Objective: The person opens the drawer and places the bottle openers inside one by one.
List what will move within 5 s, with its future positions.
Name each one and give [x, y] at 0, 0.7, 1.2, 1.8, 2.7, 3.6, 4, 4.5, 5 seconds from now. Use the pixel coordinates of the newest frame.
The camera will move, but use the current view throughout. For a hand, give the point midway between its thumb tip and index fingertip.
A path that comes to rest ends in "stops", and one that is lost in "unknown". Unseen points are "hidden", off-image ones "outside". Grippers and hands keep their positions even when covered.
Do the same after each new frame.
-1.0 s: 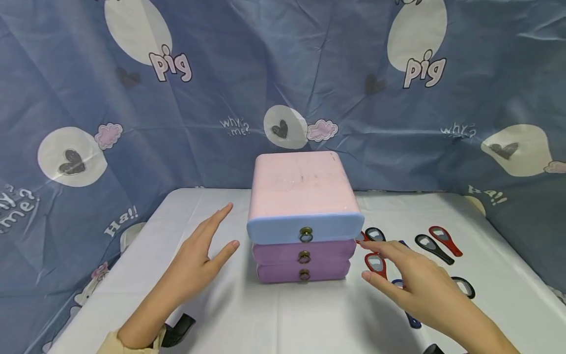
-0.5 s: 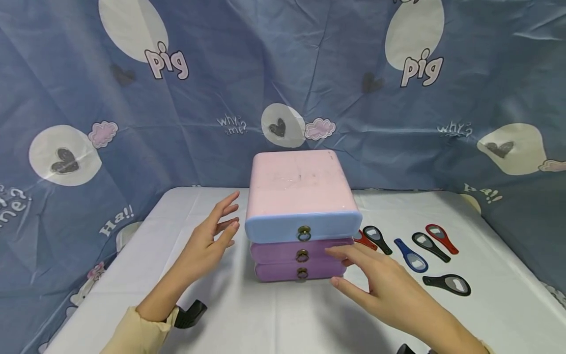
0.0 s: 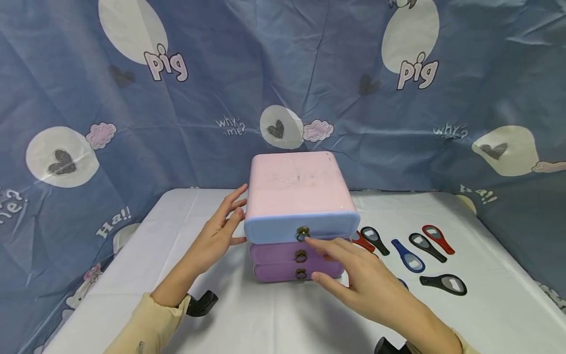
light blue drawer with ring pull: [302, 226] [302, 226] [301, 227] [303, 231] [306, 254] [307, 268] stops
right hand: [303, 259] [296, 255] [294, 259] [297, 263] [305, 299] [309, 326] [304, 334] [336, 326] [397, 230]

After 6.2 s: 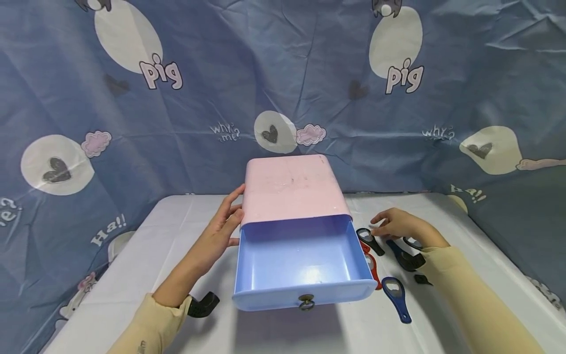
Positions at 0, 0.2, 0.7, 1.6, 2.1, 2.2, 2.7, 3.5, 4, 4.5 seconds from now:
black bottle opener: [370, 241] [370, 241] [370, 240] [370, 241] [370, 240] [371, 239] [372, 239] [382, 227] [384, 214] [384, 201]
right hand: [365, 229] [364, 232] [363, 236] [363, 238] [364, 237] [363, 237] [365, 234] [374, 219] [377, 205] [379, 192]

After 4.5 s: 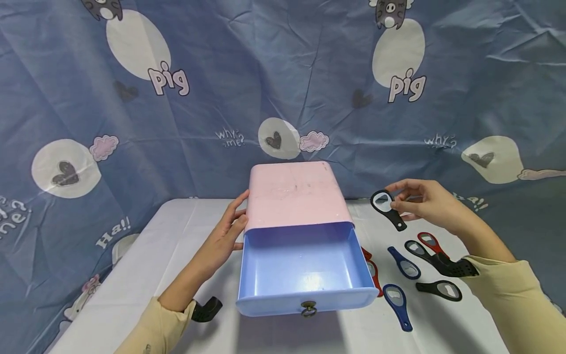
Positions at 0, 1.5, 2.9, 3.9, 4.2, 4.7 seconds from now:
black bottle opener: [386, 208] [343, 205] [288, 262] [278, 281] stops
right hand: [381, 199] [335, 194] [273, 255] [269, 263] [271, 259] [286, 238]

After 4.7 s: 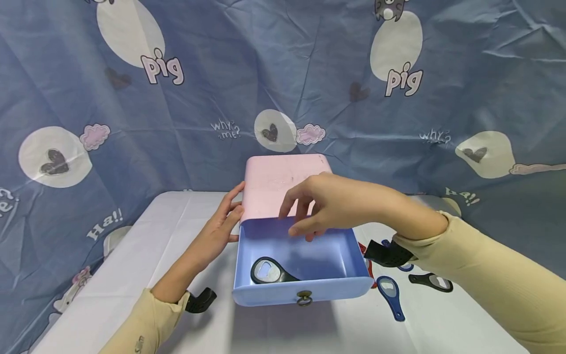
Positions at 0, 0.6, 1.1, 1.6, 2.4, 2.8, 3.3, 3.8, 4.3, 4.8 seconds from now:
right hand: [283, 230] [321, 192] [349, 172] [375, 165] [410, 193] [416, 206] [422, 218] [420, 226] [420, 227] [419, 232]

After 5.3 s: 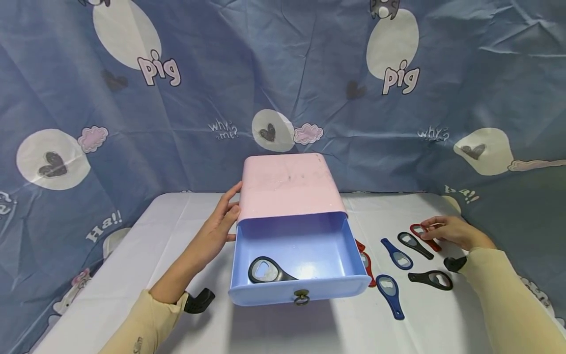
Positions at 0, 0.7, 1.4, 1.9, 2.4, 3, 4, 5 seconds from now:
red bottle opener: [424, 236] [425, 235] [424, 234] [427, 231] [428, 218] [413, 199] [381, 188] [345, 207]
right hand: [417, 231] [417, 231] [418, 231] [422, 225] [424, 212] [408, 191] [378, 179] [339, 201]

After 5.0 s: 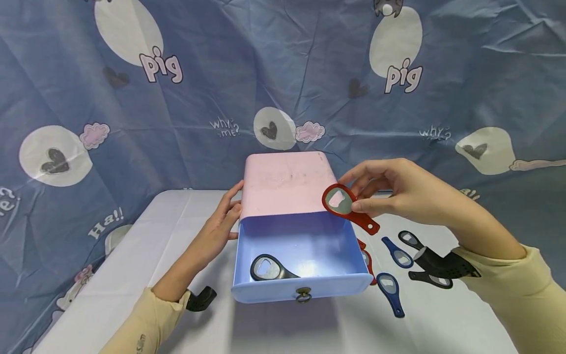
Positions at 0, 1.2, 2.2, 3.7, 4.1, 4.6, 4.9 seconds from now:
red bottle opener: [348, 206] [312, 242] [307, 263] stops
right hand: [341, 200] [300, 236] [298, 241] [298, 325] [297, 326] [299, 326] [301, 320]

